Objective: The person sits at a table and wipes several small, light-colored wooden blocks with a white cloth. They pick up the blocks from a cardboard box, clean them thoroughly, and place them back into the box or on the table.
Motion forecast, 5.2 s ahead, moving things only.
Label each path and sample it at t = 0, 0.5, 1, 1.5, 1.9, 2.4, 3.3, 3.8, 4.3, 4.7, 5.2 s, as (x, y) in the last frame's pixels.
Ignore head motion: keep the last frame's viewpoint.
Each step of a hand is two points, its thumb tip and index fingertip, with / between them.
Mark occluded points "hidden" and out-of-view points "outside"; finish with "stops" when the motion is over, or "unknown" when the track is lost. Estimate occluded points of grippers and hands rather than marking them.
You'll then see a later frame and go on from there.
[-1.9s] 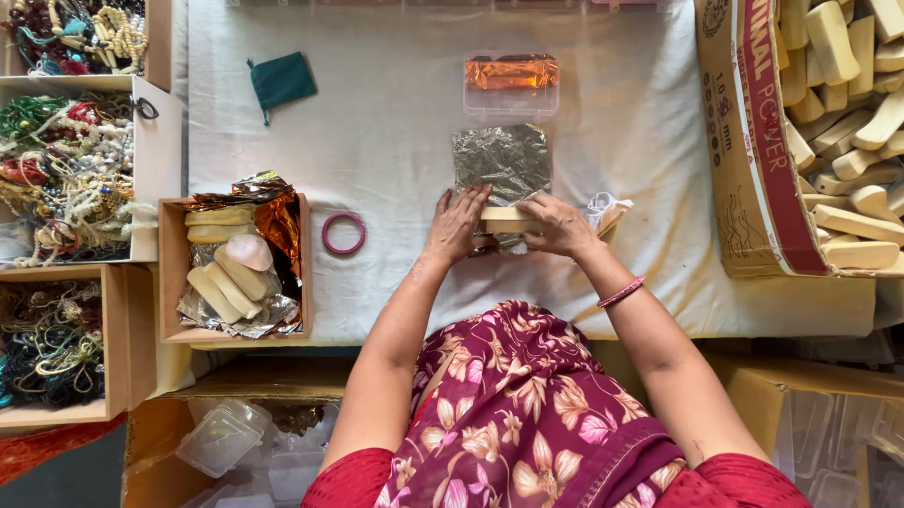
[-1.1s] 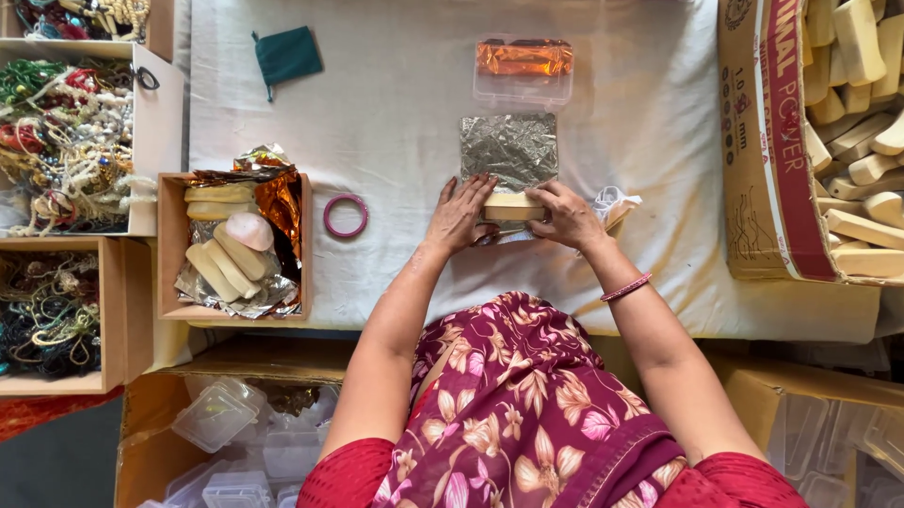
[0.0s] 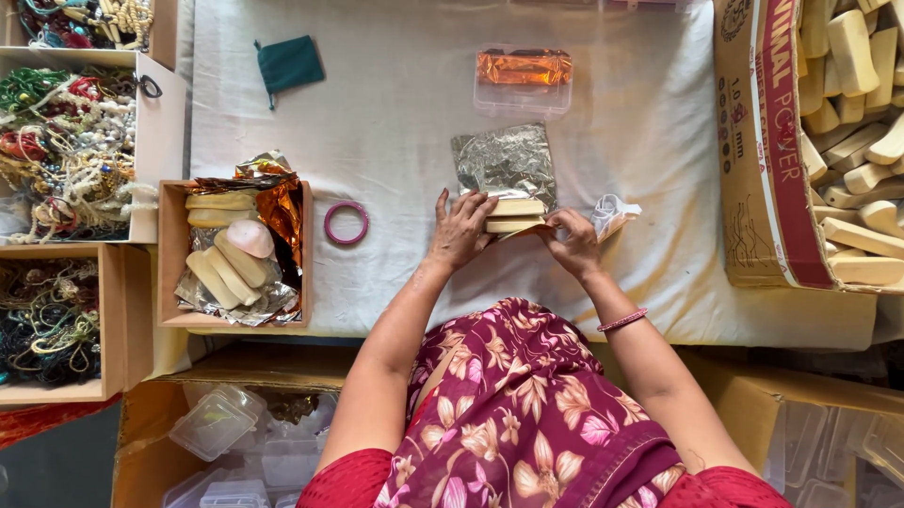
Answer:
orange and silver foil sheet: (504, 175) (511, 172) (515, 178) (513, 177) (507, 180) (515, 188) (510, 199) (508, 201) (505, 195) (509, 189) (515, 192)
left hand: (487, 237)/(494, 198) (491, 236)/(494, 204) (500, 222)/(499, 215) (504, 204)/(498, 204) (498, 204)/(497, 195) (502, 238)/(506, 217) (505, 253)/(513, 180) (493, 237)/(494, 200) (508, 232)/(506, 180) (497, 213)/(502, 203) (497, 208)/(501, 202)
right hand: (536, 230)/(550, 224) (542, 221)/(552, 217) (545, 217)/(549, 207) (534, 223)/(529, 216) (519, 228)/(514, 208) (521, 236)/(521, 216) (514, 232)/(510, 216) (515, 224)/(511, 204) (515, 223)/(512, 205) (523, 183)/(535, 138) (520, 173)/(525, 169)

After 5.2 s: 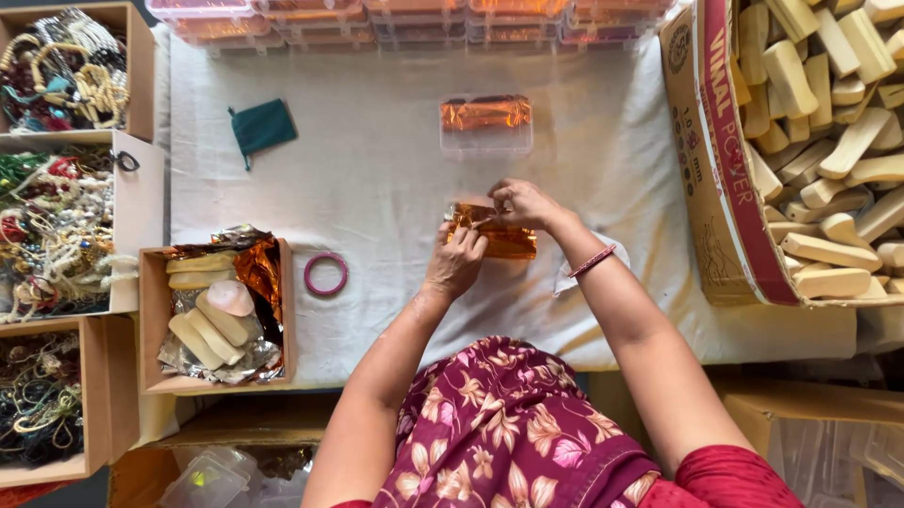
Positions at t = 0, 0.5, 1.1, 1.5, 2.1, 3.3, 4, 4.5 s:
orange and silver foil sheet: (493, 231) (487, 236) (497, 264) (499, 259) (501, 266) (474, 149) (480, 122) (474, 118)
left hand: (475, 250)/(480, 243) (477, 252)/(480, 242) (490, 262)/(496, 221) (483, 258)/(483, 248) (484, 246)/(491, 242) (445, 108)/(456, 127) (467, 131)/(466, 117) (460, 129)/(455, 126)
right hand: (497, 212)/(501, 208) (494, 238)/(489, 224) (508, 260)/(498, 247) (513, 254)/(500, 242) (518, 256)/(505, 244) (510, 160)/(493, 150) (495, 127)/(484, 117) (488, 126)/(485, 111)

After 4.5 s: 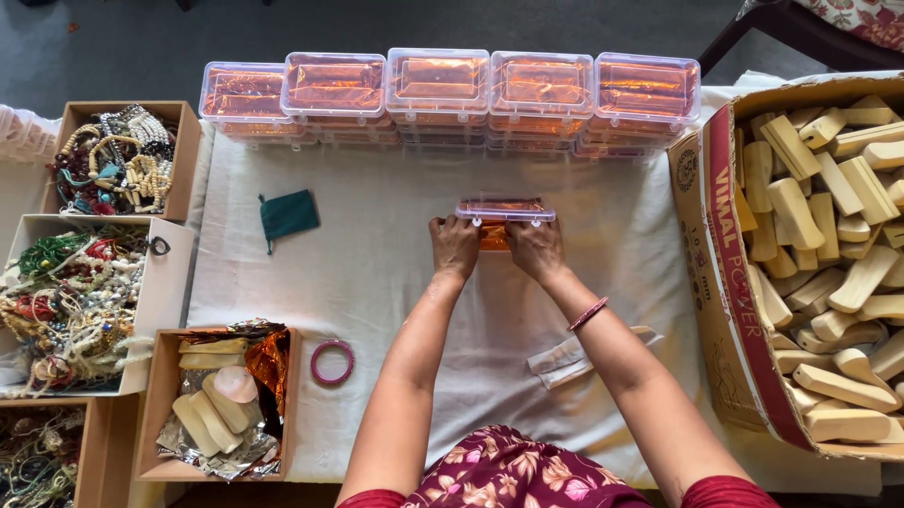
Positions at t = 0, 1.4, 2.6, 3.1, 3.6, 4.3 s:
orange and silver foil sheet: (493, 237) (497, 195) stops
clear plastic lidded box: (504, 224) (498, 181) stops
white wiping cloth: (568, 361) (613, 352) (636, 366) (636, 366) (636, 366) (542, 361)
light wooden block: hidden hidden hidden (816, 244) (485, 328) (504, 305)
light wooden block: hidden hidden hidden outside (508, 340) (508, 340)
left hand: (478, 231)/(474, 227) (462, 367)/(465, 334) outside unknown
right hand: (506, 234)/(504, 221) (615, 349)/(623, 332) (690, 257)/(714, 241) (799, 255)/(853, 236) (517, 324)/(536, 292) (553, 360)/(545, 345)

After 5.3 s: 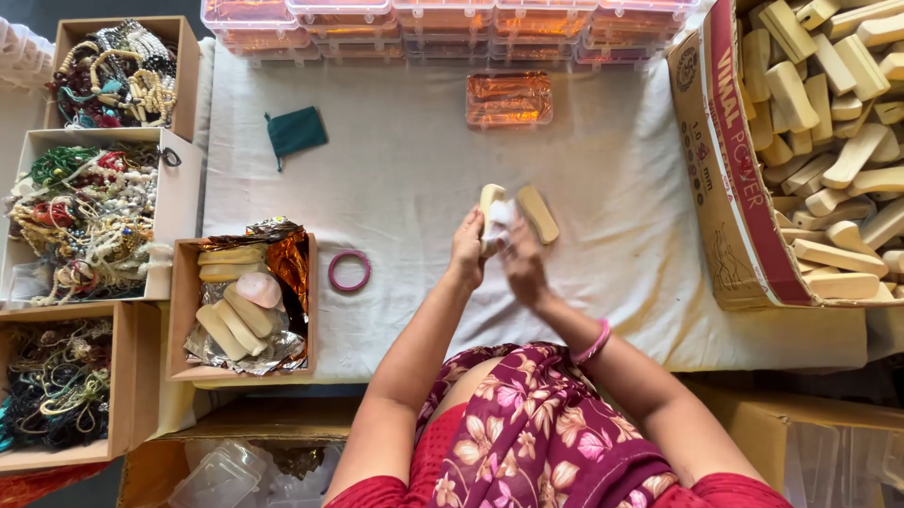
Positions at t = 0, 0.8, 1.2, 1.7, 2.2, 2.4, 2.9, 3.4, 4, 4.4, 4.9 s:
white wiping cloth: (500, 219) (508, 203) (525, 203) (519, 203) (505, 205) (483, 234) (487, 230) (480, 227) (521, 229) (500, 225) (497, 209)
light wooden block: (490, 209) (497, 245) (504, 248) (503, 248) (503, 236) (484, 229) (485, 234) (480, 236) (481, 256) hidden hidden
light wooden block: (538, 213) (538, 213) (538, 213) (538, 213) (538, 213) (538, 213) (538, 213) (538, 213) (514, 214) (497, 225) (494, 240)
left hand: (483, 209)/(496, 202) (495, 232)/(505, 238) (503, 230)/(516, 234) (503, 227)/(515, 234) (500, 234)/(509, 233) (476, 228)/(492, 222) (479, 229)/(496, 223) (477, 227)/(492, 221) (475, 234)/(467, 221) (484, 219)/(497, 209) (498, 225)/(513, 220)
right hand: (499, 241)/(503, 217) (519, 198)/(516, 185) (528, 202)/(526, 187) (522, 194)/(518, 197) (510, 200)/(504, 198) (499, 236)/(492, 222) (486, 241)/(478, 227) (486, 238)/(479, 218) (518, 231)/(522, 209) (476, 248)/(485, 209) (494, 214)/(490, 198)

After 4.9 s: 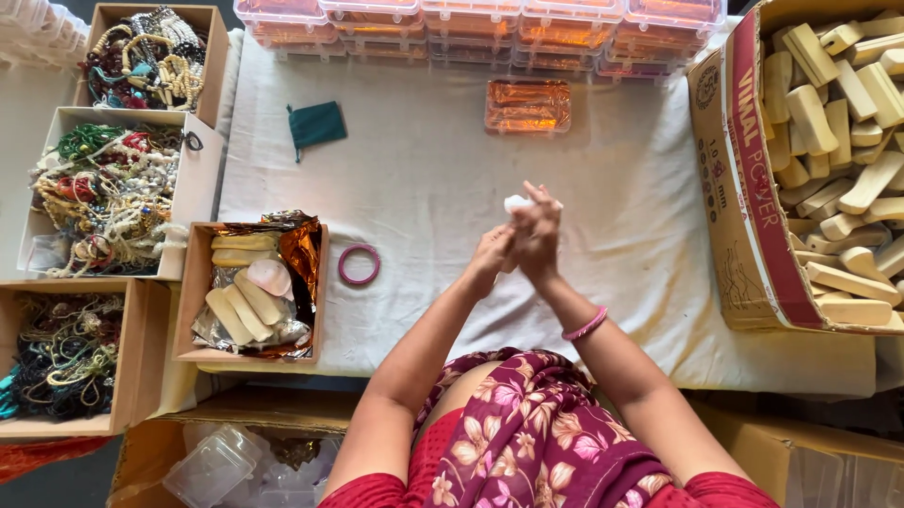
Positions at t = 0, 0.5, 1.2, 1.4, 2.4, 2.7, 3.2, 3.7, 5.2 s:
white wiping cloth: (518, 206) (548, 210) (521, 228) (516, 235) (551, 209) (531, 218) (539, 214) (521, 218) (529, 220)
light wooden block: (510, 241) (506, 256) (511, 257) (520, 230) (506, 238) (508, 254) (506, 246) (512, 262) hidden
left hand: (513, 228)/(528, 224) (514, 236)/(522, 239) (513, 233)/(522, 233) (497, 229)/(516, 223) (503, 224)/(514, 214) (510, 232)/(523, 229) (511, 246)/(521, 242) stops
right hand: (510, 216)/(508, 200) (510, 225)/(509, 222) (529, 223)/(527, 223) (478, 285)/(478, 250) (531, 217)/(525, 216) (526, 212)/(521, 211) (502, 236)/(506, 217) (512, 222)/(539, 190) (524, 221)/(559, 193)

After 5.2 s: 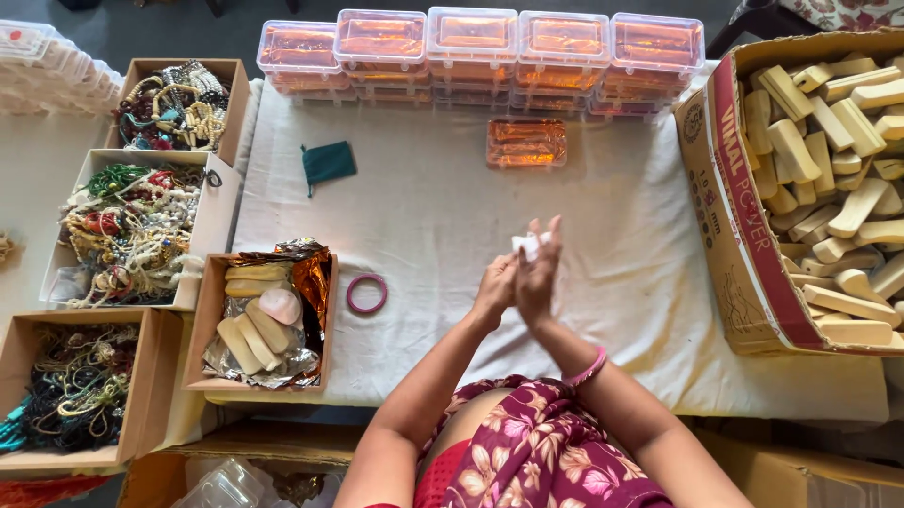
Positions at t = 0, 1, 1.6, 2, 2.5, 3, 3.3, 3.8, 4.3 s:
white wiping cloth: (528, 246) (497, 274) (509, 275) (504, 266) (497, 272) (491, 278) (521, 249) (537, 258) (530, 251)
light wooden block: hidden (530, 246) (522, 248) (516, 250) (525, 251) (519, 261) (508, 293) stops
left hand: (517, 262)/(524, 264) (515, 248)/(529, 236) (501, 255)/(526, 256) (505, 252)/(519, 247) (512, 254)/(524, 245) (500, 261)/(514, 252) (510, 273)/(520, 267) (509, 271)/(518, 264) (517, 269)/(527, 261)
right hand: (523, 247)/(555, 221) (517, 267)/(513, 251) (516, 250)/(520, 228) (521, 251)/(514, 229) (504, 261)/(506, 234) (493, 276)/(501, 246) (526, 242)/(520, 232) (540, 244)/(537, 232) (524, 250)/(534, 228)

